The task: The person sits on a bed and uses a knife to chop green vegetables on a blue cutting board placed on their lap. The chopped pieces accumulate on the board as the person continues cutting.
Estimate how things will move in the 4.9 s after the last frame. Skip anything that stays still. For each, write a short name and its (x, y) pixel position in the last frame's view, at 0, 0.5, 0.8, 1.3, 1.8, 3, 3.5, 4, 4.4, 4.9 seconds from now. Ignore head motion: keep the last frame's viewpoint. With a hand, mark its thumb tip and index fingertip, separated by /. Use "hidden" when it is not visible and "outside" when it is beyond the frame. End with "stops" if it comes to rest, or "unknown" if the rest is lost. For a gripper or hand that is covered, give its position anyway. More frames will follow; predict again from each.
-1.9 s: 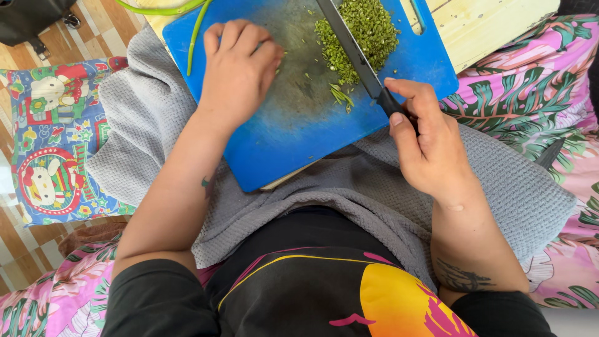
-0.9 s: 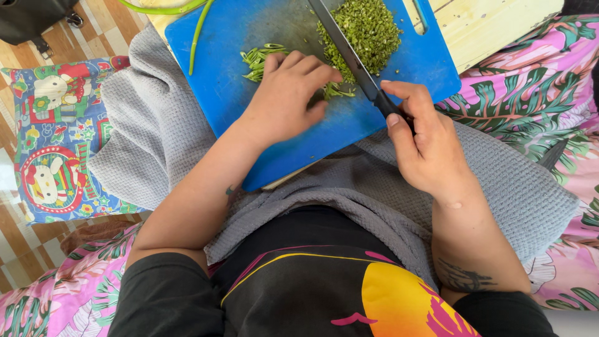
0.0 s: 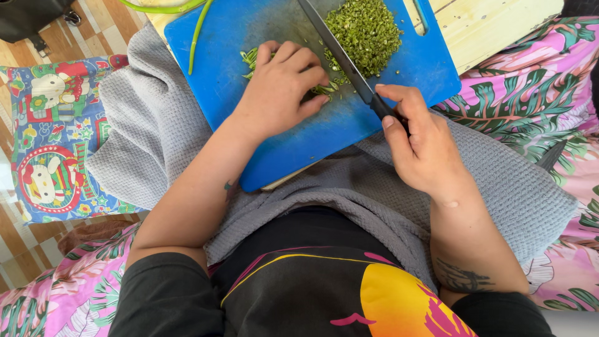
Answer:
black-handled kitchen knife: (345, 64) (342, 67) (337, 68) (332, 73) (331, 68) (330, 66) (329, 65) (324, 62) (328, 59) (348, 51)
small bunch of green vegetable strips: (326, 88) (324, 91) (312, 86) (292, 83) (292, 80) (305, 87) (309, 88) stops
left hand: (323, 101)/(322, 84) (324, 104)/(332, 87) (310, 96)/(323, 74) (285, 91)/(302, 69) (278, 83)/(290, 68) (285, 92)/(292, 79) (289, 93)/(287, 84) (305, 101)/(310, 83) (305, 88)/(302, 86) (316, 95)/(310, 87)
right hand: (389, 120)/(383, 89) (383, 118)/(377, 90) (379, 119)/(373, 90) (373, 122)/(367, 94) (366, 117)/(363, 91) (365, 116)/(360, 92) (362, 116)/(359, 91) (360, 112)/(354, 90) (364, 108)/(359, 87) (376, 100)/(376, 76)

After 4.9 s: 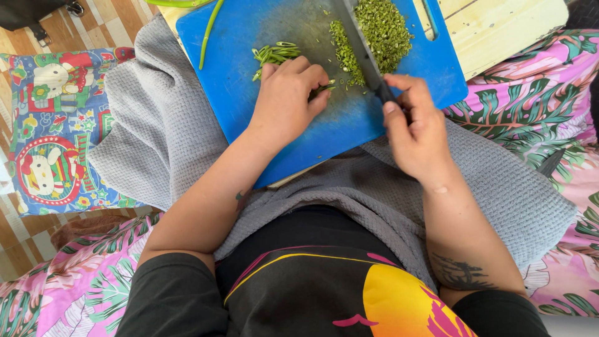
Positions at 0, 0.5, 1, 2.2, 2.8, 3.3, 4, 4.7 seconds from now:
black-handled kitchen knife: (363, 52) (339, 69) (336, 65) (330, 52) (324, 50) (323, 65) stops
right hand: (388, 103)/(390, 79) (374, 118)/(371, 95) (372, 114)/(368, 92) (361, 98)/(355, 73) (353, 94)/(349, 71) (360, 117)/(354, 93) stops

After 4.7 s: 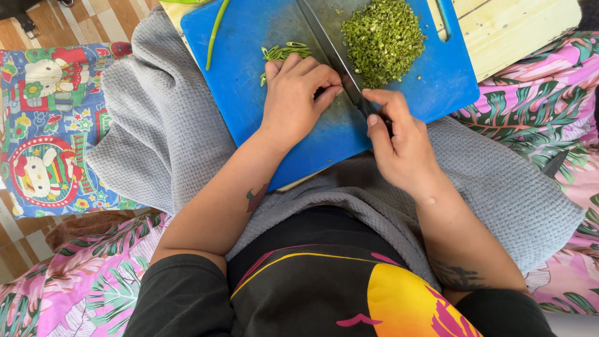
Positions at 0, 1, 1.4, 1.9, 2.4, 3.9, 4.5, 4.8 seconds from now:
black-handled kitchen knife: (337, 63) (339, 49) (340, 67) (341, 50) (336, 57) (340, 67) (341, 52) (339, 64)
right hand: (373, 117)/(368, 94) (369, 99)/(365, 74) (374, 121)/(370, 98) (371, 103)/(367, 78) (366, 110)/(363, 88) (373, 119)/(368, 96) (371, 103)/(367, 77) (372, 120)/(368, 94)

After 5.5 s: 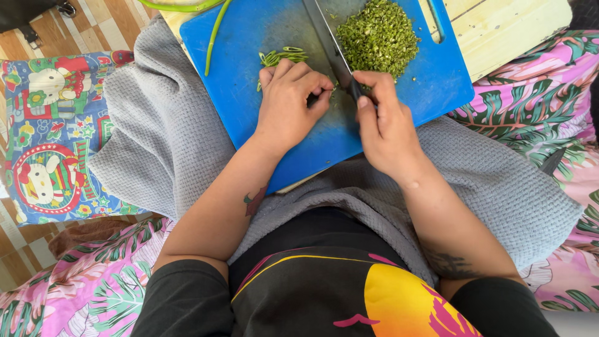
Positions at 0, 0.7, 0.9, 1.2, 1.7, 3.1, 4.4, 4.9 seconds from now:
black-handled kitchen knife: (333, 51) (328, 51) (330, 63) (325, 63) (333, 73) (352, 38) (352, 63) (353, 65)
left hand: (326, 96)/(327, 90) (326, 96)/(325, 92) (326, 95)/(325, 92) (326, 99)/(326, 94) (319, 92)/(325, 80) (325, 95)/(326, 82) (310, 69)/(308, 61) (287, 96)/(284, 80)
right hand: (364, 99)/(360, 76) (360, 102)/(356, 78) (367, 117)/(361, 94) (356, 115)/(353, 92) (367, 127)/(364, 102) (382, 83)/(380, 62) (376, 115)/(379, 88) (373, 116)/(377, 90)

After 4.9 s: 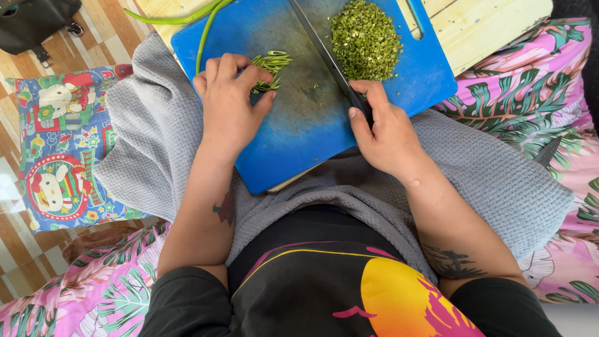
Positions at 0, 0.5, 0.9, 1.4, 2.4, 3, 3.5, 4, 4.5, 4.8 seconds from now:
black-handled kitchen knife: (330, 62) (330, 63) (329, 62) (319, 69) (310, 66) (311, 65) (310, 61) (312, 64) (305, 50) (311, 59)
small bunch of green vegetable strips: (267, 86) (272, 83) (314, 86) (313, 84) (310, 84) (311, 86) stops
left hand: (272, 97)/(267, 81) (276, 88)/(271, 82) (312, 93)/(309, 85) (313, 92)/(309, 80) (314, 87)/(311, 81) stops
right hand: (354, 111)/(356, 85) (353, 113)/(356, 84) (352, 112)/(353, 84) (346, 115)/(343, 88) (342, 113)/(336, 88) (345, 113)/(340, 88) (341, 111)/(337, 88) (345, 111)/(341, 86) (337, 95)/(332, 70) (346, 108)/(341, 82)

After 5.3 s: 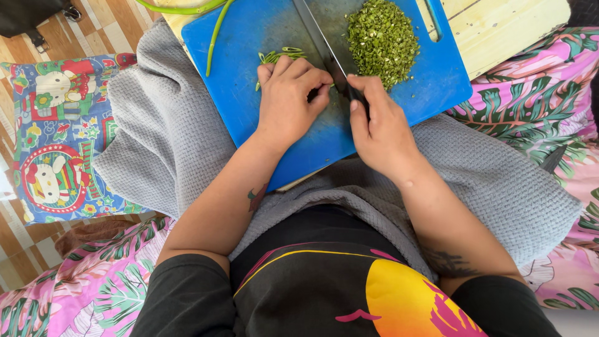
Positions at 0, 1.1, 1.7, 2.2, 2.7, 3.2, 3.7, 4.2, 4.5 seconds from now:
black-handled kitchen knife: (326, 53) (329, 52) (321, 49) (329, 68) (326, 46) (331, 59) (332, 49) (338, 58) (337, 57)
left hand: (325, 89)/(327, 83) (326, 91)/(325, 83) (326, 91)/(325, 85) (325, 91)/(325, 84) (325, 90)/(327, 82) (324, 88)/(326, 80) (328, 93)/(330, 83) (299, 69)/(292, 48) (298, 65)/(298, 47)
right hand: (355, 103)/(353, 78) (357, 102)/(355, 74) (350, 96)/(347, 70) (360, 120)/(357, 93) (352, 94)/(351, 67) (362, 113)/(360, 86) (356, 94)/(354, 66) (360, 108)/(359, 80) (359, 108)/(360, 81)

